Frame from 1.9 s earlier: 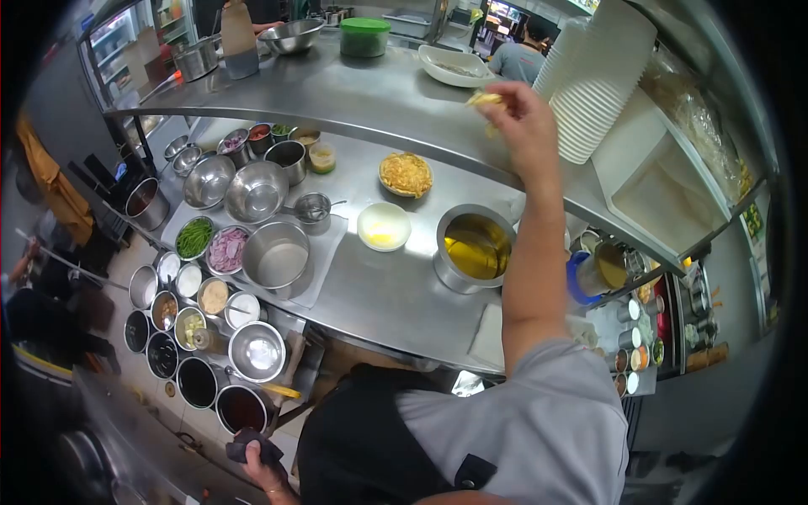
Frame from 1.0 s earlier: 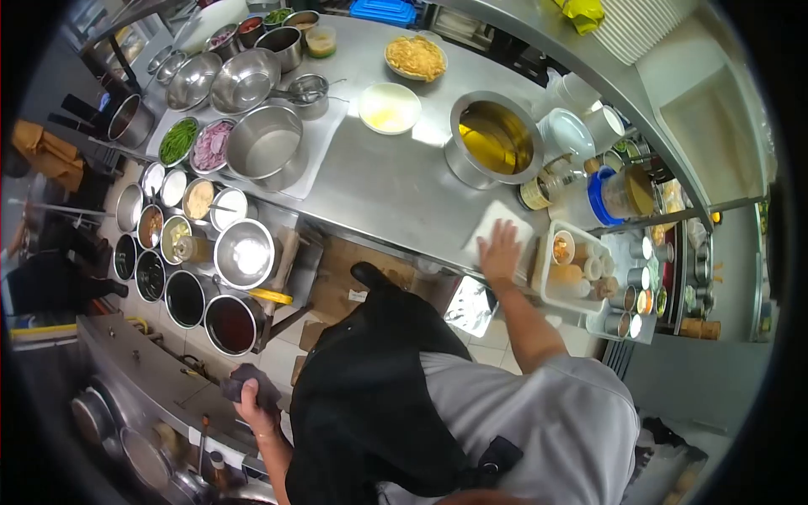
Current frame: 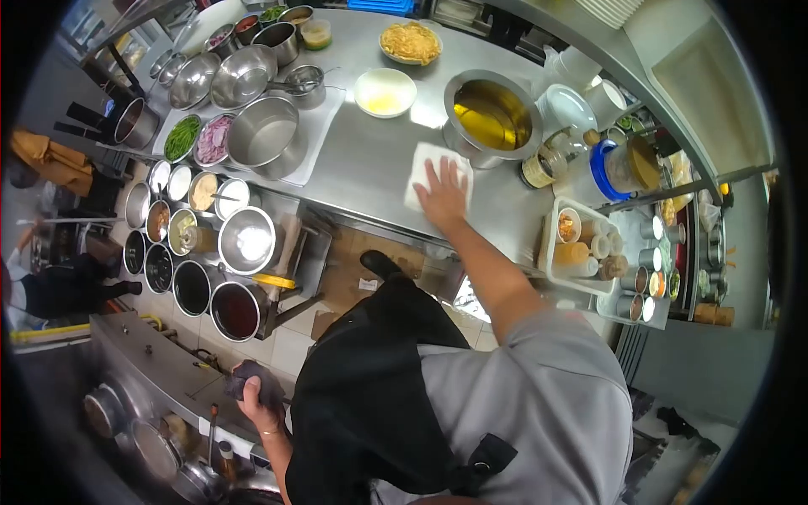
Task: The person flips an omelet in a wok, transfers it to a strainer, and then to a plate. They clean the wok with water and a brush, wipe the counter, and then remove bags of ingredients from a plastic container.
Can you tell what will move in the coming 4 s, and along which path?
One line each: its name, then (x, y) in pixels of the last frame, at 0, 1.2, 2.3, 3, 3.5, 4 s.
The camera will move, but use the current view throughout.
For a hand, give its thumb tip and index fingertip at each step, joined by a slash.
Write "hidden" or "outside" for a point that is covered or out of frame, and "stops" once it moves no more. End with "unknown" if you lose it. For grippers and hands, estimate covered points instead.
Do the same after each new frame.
dark gray rag: (252, 384) (239, 390) (278, 440) outside outside outside
left hand: (251, 377)/(245, 359) (236, 381)/(235, 373) (268, 437)/(264, 430) outside outside outside

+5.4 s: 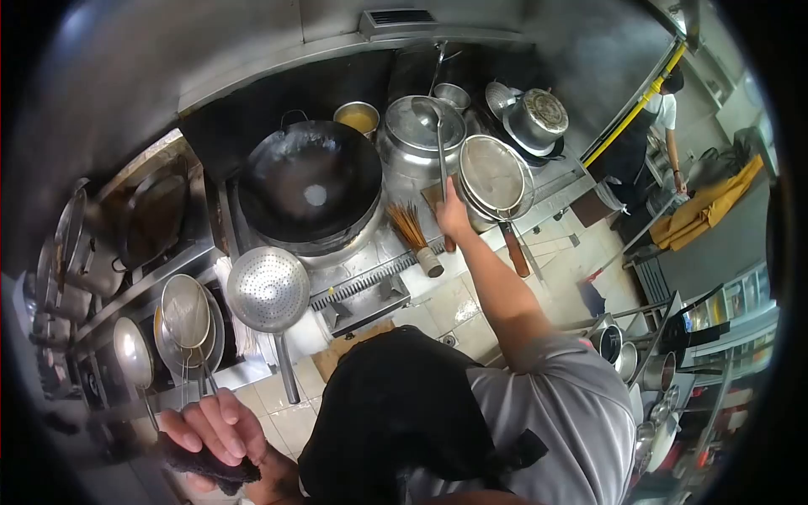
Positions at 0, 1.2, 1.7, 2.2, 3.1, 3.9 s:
dark gray rag: (210, 463) (175, 456) (185, 450) (196, 445) (279, 334) (363, 312)
long-handled metal ladle: (441, 158) (442, 143) (380, 100) (432, 144) (439, 210) (439, 246)
left hand: (201, 476)/(190, 440) (172, 462)/(163, 428) (181, 457)/(170, 421) (174, 432)/(181, 428) (275, 327)/(282, 301) (372, 307)/(382, 304)
right hand: (439, 203)/(454, 177) (425, 155)/(426, 153) (375, 115)/(380, 116) (428, 144)/(432, 146) (462, 262)/(461, 231) (430, 335)/(425, 317)

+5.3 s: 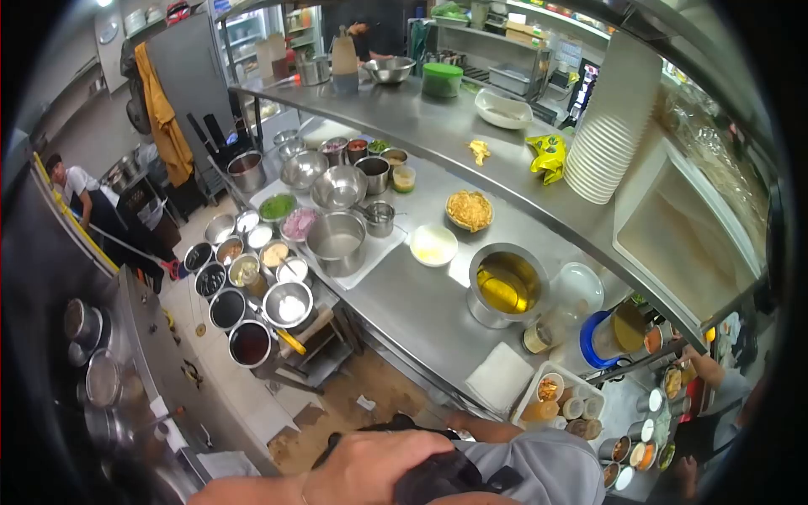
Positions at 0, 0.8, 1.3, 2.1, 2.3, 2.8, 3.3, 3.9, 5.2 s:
folded white cloth: (500, 377) (500, 377) (492, 376) (482, 378) stops
dark gray rag: (442, 477) (327, 499) (261, 407) (294, 441) (292, 475) (289, 448) (283, 457) (283, 459) (286, 470)
left hand: (445, 491)/(447, 452) (347, 488)/(375, 470) (285, 438)/(299, 394) (302, 442)/(294, 439) (303, 478)/(295, 479) (299, 452)/(293, 451) (295, 461)/(288, 457) (295, 461)/(284, 459) (298, 472)/(291, 472)
right hand: (444, 421)/(445, 418) (449, 399)/(442, 383) (477, 366)/(491, 348) (445, 311)/(463, 279) (486, 262)/(495, 239) (489, 245)/(483, 228) (426, 281)/(434, 253) (475, 266)/(509, 243) (379, 388)/(375, 375)

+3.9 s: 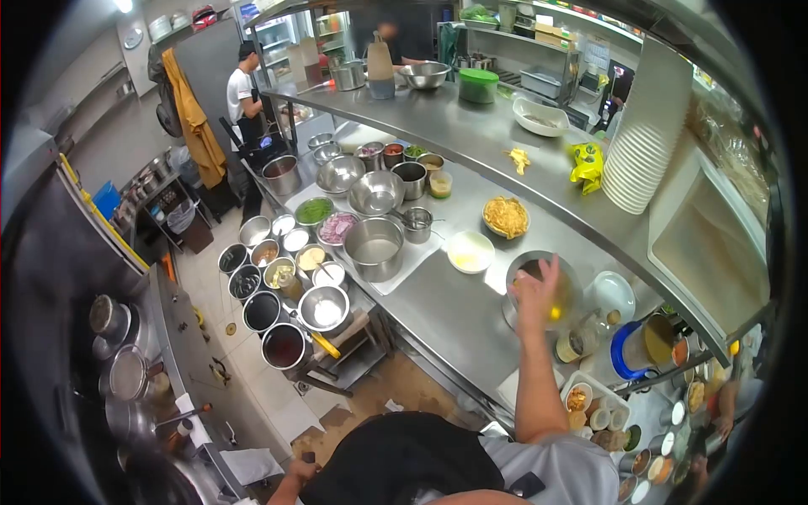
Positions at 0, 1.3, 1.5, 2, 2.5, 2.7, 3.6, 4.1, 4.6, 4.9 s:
dark gray rag: (308, 460) (311, 470) (298, 466) (283, 465) (262, 460) hidden hidden hidden hidden (278, 465)
left hand: (320, 462)/(309, 460) (322, 473)/(315, 472) (309, 472)/(303, 474) (288, 467)/(283, 464) (275, 462)/(270, 456) (277, 463)/(272, 458) (283, 458)/(277, 453) (281, 459)/(276, 455) (285, 462)/(279, 458) (288, 463)/(282, 461)
right hand: (515, 275)/(548, 253) (413, 394)/(408, 381) (397, 384)/(398, 371) (342, 352)/(343, 334) (319, 252)/(332, 252) (309, 215)/(320, 214) (296, 207)/(307, 213) (222, 177)/(258, 133) (217, 202)/(228, 178) (309, 369)/(311, 359)

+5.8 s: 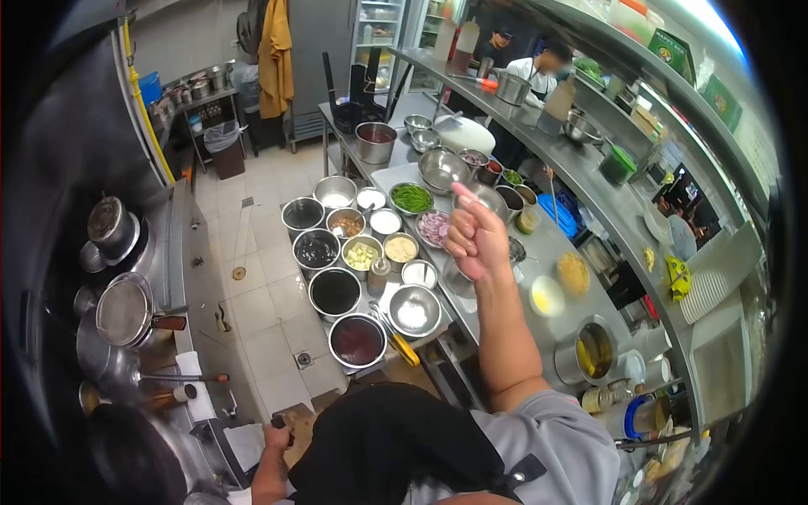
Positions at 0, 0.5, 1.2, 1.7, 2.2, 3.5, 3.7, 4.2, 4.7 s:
dark gray rag: (279, 424) (291, 453) (294, 449) (291, 444) (297, 446) (283, 447) (265, 435) (236, 433) (212, 469)
left hand: (293, 426)/(284, 422) (299, 456)/(289, 452) (305, 449)/(294, 448) (303, 448)/(292, 449) (314, 449)/(304, 450) (293, 444)/(281, 443) (277, 434)/(269, 428) (247, 435)/(237, 424) (215, 464)/(214, 464)
right hand: (465, 196)/(454, 179) (449, 243)/(445, 224) (447, 231)/(485, 188) (403, 370)/(400, 352) (431, 367)/(420, 350) (349, 379)/(337, 362) (305, 388)/(292, 369) (282, 407)/(275, 389) (248, 396)/(242, 389)

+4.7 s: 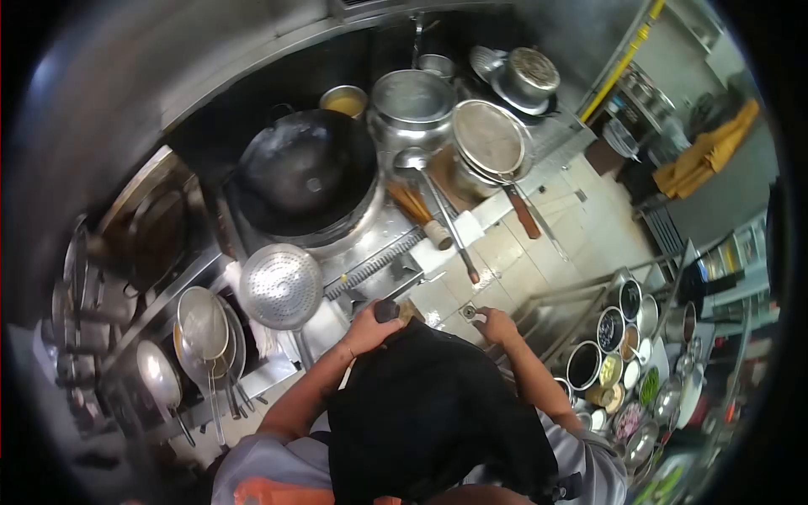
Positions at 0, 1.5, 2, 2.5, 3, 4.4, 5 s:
dark gray rag: (386, 311) (312, 337) (343, 335) (346, 331) (342, 346) (343, 351) (344, 353)
long-handled metal ladle: (439, 208) (412, 56) (436, 184) (436, 203) stops
metal swivel faucet: (418, 37) (404, 11) (395, 13) (395, 13) (395, 13) hidden hidden
left hand: (401, 319)/(391, 308) (323, 325)/(322, 324) (350, 323)/(348, 323) (359, 321)/(356, 324) (352, 335)/(349, 335) (354, 341)/(349, 342) (354, 342)/(351, 342)
right hand: (476, 320)/(477, 309) (435, 91)/(439, 69) (472, 243)/(470, 214) (443, 285)/(446, 273) (433, 275)/(432, 277) (437, 269)/(437, 267) (437, 268)/(438, 267)

